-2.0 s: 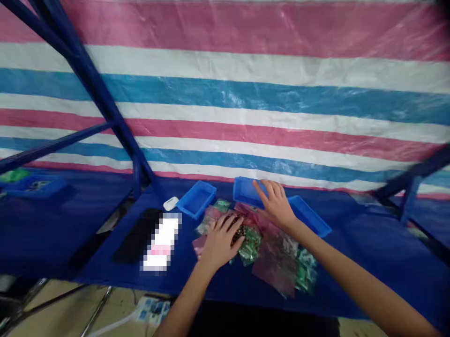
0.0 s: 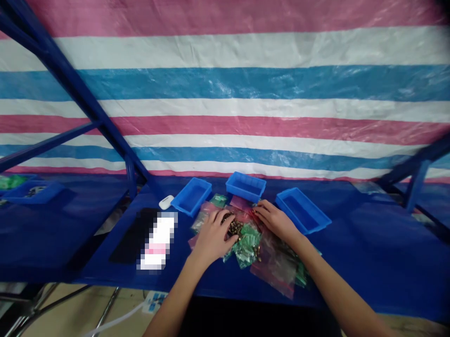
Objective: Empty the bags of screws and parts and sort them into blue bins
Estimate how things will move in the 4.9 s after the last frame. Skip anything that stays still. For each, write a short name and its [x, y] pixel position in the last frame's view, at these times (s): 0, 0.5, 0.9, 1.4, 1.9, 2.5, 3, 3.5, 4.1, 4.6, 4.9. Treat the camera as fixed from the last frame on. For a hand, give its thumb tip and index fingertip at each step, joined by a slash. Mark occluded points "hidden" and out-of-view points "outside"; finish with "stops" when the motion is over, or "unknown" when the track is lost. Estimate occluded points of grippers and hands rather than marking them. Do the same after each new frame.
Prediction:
pink plastic bag of screws: [276, 263] [276, 263] [276, 263] [276, 263] [276, 263] [266, 259] [260, 244] [259, 237] [260, 233] [261, 244] [261, 252]
bunch of pink and green bags of parts: [244, 237] [244, 237] [244, 237] [244, 237] [244, 237] [242, 236] [239, 233] [238, 228] [237, 223] [237, 225] [240, 229]
left hand: [237, 236]/[237, 217] [231, 231]/[239, 215] [233, 224]/[238, 222] [221, 208]/[222, 207] [229, 220]/[224, 207] [233, 232]/[219, 207] [231, 227]/[225, 207] [226, 222]/[221, 208] [218, 214]/[209, 205] [228, 216]/[222, 204] [230, 222]/[226, 208]
right hand: [258, 214]/[252, 210] [267, 208]/[263, 208] [263, 213]/[258, 213] [247, 227]/[250, 207] [288, 231]/[285, 223] [255, 235]/[268, 216] [249, 230]/[255, 211] [252, 225]/[252, 210] [253, 219]/[256, 204] [248, 224]/[247, 209] [253, 231]/[251, 214]

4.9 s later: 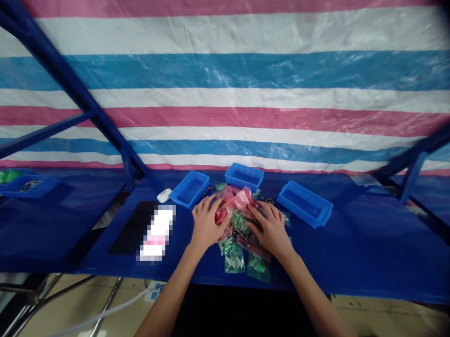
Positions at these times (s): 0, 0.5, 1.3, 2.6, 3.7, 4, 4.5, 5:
blue plastic bin: [190, 189] [190, 189] [190, 189] [191, 186] [200, 186] stops
blue plastic bin: [244, 177] [244, 177] [237, 166] [241, 175] stops
blue plastic bin: [305, 203] [305, 203] [305, 203] [305, 203] [305, 203] [311, 205] [288, 183] [280, 185]
left hand: [227, 214]/[224, 200] [228, 220]/[219, 197] [224, 226]/[216, 200] [204, 202]/[204, 193] [204, 200]/[212, 197] [199, 200]/[208, 197] [201, 222]/[205, 209] [206, 221]/[208, 208]
right hand: [250, 222]/[249, 206] [254, 201]/[252, 194] [245, 178]/[243, 180] [247, 185]/[245, 184] [248, 184]/[244, 182] [277, 186]/[276, 181] [284, 190]/[280, 190] [276, 195]/[275, 188]

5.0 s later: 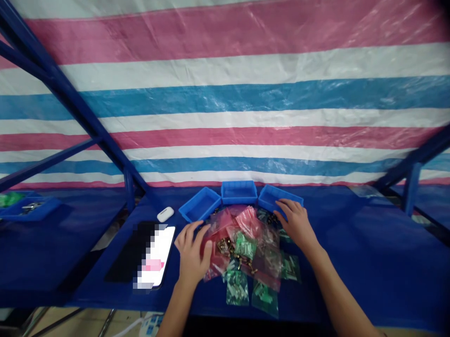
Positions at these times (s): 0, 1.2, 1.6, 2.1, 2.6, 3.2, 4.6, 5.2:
pink plastic bag of screws: [268, 257] [277, 253] [297, 238] [270, 258] [247, 255] [245, 266] [245, 301] [237, 313]
left hand: [207, 241]/[209, 227] [201, 237]/[204, 225] [200, 234]/[202, 224] [260, 242]/[250, 216] [235, 246]/[235, 243] [233, 265]/[232, 245] [247, 291]/[247, 284] [248, 298]/[252, 291]
right hand: [278, 211]/[275, 203] [291, 239]/[291, 218] [318, 229]/[323, 216] [295, 243]/[293, 222] [271, 254]/[269, 236] [271, 272]/[272, 256] [269, 295]/[268, 272] [256, 294]/[253, 276]

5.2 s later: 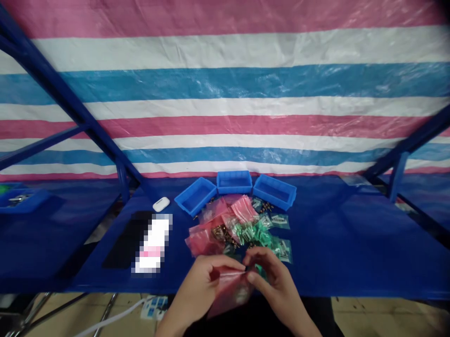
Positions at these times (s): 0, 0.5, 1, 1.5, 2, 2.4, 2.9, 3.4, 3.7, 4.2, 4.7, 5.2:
pink plastic bag of screws: [231, 290] [232, 273] [236, 268] [238, 270] [237, 252] [244, 268] [221, 238] [193, 188] [194, 195] [200, 196] [194, 201] [194, 201]
pink plastic bag of screws: [202, 246] [202, 246] [202, 246] [202, 246] [202, 246] [202, 246] [202, 246] [202, 246] [202, 246] [202, 246] [202, 246] [208, 266]
left hand: [241, 276]/[245, 270] [225, 252]/[230, 247] [220, 250]/[218, 266] [222, 252]/[218, 272] [218, 242]/[228, 252] [238, 266]/[238, 274] [218, 248]/[217, 253] [187, 194]/[183, 190] [185, 193]/[187, 192] [192, 198]/[200, 198] [196, 204]/[200, 200] [206, 253]/[194, 241]
right hand: [249, 273]/[246, 258] [256, 263]/[254, 264] [267, 252]/[264, 261] [261, 257]/[254, 259] [253, 254]/[251, 266] [254, 259]/[245, 262] [264, 250]/[257, 251] [295, 242]/[291, 245] [296, 241]/[291, 244] [296, 241]/[292, 245] [328, 251]/[312, 244] [315, 260]/[310, 253]

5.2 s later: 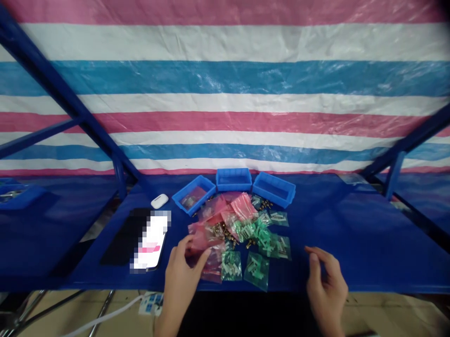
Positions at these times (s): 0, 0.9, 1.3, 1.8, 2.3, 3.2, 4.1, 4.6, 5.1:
pink plastic bag of screws: [208, 263] [203, 246] [211, 255] [229, 281] [235, 278] [236, 268] [233, 275] [231, 265] [229, 262]
left hand: [205, 250]/[193, 239] [193, 236]/[190, 241] [199, 255]/[193, 259] [216, 260]/[216, 257] [231, 277]/[228, 283] [231, 267]/[229, 272] [231, 273]/[229, 274] [216, 258]/[222, 252] [225, 262]/[231, 272]
right hand: [313, 256]/[309, 250] [244, 272]/[237, 254] [246, 276]/[244, 253] [262, 260]/[253, 250] [262, 258]/[255, 249] [265, 256]/[258, 241] [261, 251]/[238, 262] [241, 280]/[237, 272] unknown

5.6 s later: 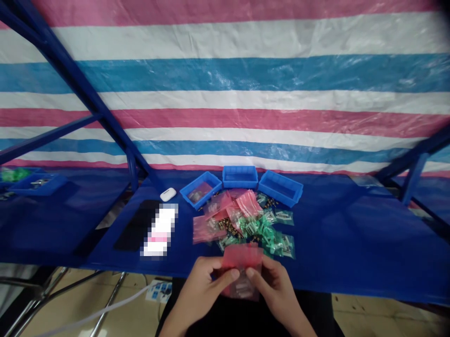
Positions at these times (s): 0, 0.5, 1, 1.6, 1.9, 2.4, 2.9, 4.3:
pink plastic bag of screws: [242, 271] [229, 261] [232, 277] [234, 273] [186, 201] [206, 188] stops
left hand: [236, 270]/[238, 274] [228, 255]/[227, 261] [229, 265]/[228, 261] [231, 261]/[221, 272] [187, 203]/[184, 201] [206, 184]/[206, 184] [204, 188]/[206, 187] [209, 184]/[212, 184]
right hand: [249, 270]/[241, 258] [240, 277]/[238, 271] [248, 255]/[247, 263] [254, 254]/[250, 247] [293, 245]/[296, 234] [297, 244]/[299, 234] [292, 243]/[290, 239] [297, 246]/[294, 244]

